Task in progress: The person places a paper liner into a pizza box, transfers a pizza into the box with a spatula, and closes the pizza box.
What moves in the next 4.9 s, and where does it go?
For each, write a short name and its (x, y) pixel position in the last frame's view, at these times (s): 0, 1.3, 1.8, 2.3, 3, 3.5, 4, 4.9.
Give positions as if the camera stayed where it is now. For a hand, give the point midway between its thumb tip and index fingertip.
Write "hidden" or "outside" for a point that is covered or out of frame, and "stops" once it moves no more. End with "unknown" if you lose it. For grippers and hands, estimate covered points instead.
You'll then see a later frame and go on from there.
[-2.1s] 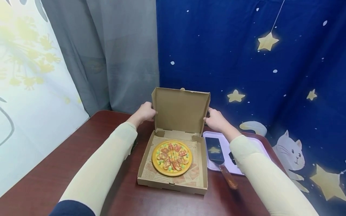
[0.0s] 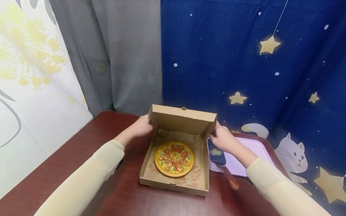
cardboard pizza box: (178, 142) (177, 145) (177, 145) (177, 145) (177, 147) (177, 148) (176, 151) (176, 157)
right hand: (206, 129) (204, 135) (205, 136) (205, 137) (206, 139) (206, 141) (206, 144) (203, 151)

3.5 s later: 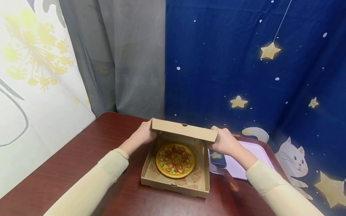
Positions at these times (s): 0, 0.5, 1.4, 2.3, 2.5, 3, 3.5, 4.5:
cardboard pizza box: (178, 150) (178, 153) (178, 158) (177, 161) stops
left hand: (153, 127) (154, 131) (155, 141) (152, 148) (152, 149) (152, 152) (151, 151) (155, 169)
right hand: (207, 143) (208, 146) (205, 153) (201, 156) (201, 156) (203, 156) (203, 162) (190, 176)

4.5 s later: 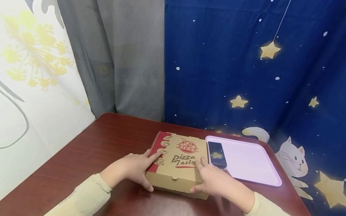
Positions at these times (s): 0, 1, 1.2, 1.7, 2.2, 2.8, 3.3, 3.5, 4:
left hand: (155, 170) (155, 167) (155, 167) (153, 170) (151, 173) (157, 174) (153, 180) (154, 180) (174, 163)
right hand: (190, 176) (189, 173) (189, 174) (189, 177) (189, 177) (189, 184) (191, 189) (191, 190) (192, 167)

